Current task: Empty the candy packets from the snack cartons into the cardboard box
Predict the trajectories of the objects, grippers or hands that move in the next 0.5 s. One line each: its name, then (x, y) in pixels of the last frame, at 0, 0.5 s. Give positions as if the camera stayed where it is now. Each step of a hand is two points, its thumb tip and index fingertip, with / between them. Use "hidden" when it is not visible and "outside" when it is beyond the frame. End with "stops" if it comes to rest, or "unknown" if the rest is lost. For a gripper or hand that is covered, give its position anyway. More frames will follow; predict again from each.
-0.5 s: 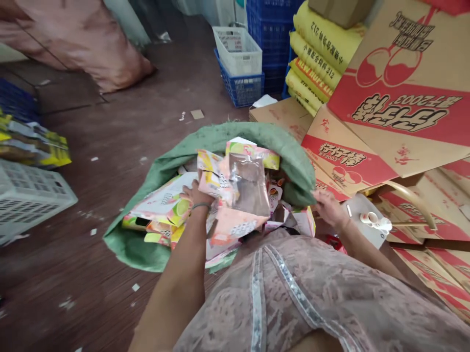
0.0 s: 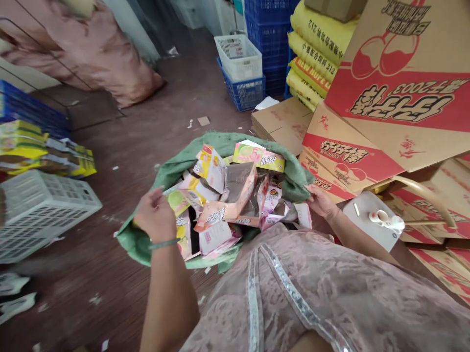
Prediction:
left hand: (163, 200)/(158, 192) (306, 216)/(311, 214)
right hand: (307, 188)/(311, 196) (289, 168)/(300, 176)

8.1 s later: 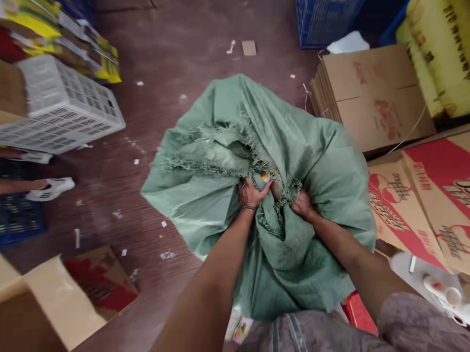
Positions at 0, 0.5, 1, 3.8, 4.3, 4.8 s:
green woven sack: (261, 196) (270, 188) (279, 180) (282, 141) (310, 128) (345, 119)

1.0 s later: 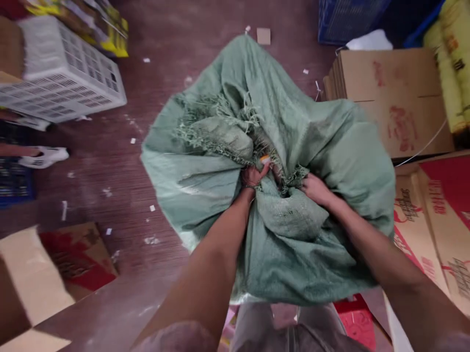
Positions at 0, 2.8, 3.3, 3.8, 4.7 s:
green woven sack: (268, 181) (278, 135) (314, 124) (360, 109) (229, 146)
right hand: (297, 180)/(293, 181) (313, 162)/(315, 154) (340, 166)/(334, 157) outside (202, 134)/(207, 126)

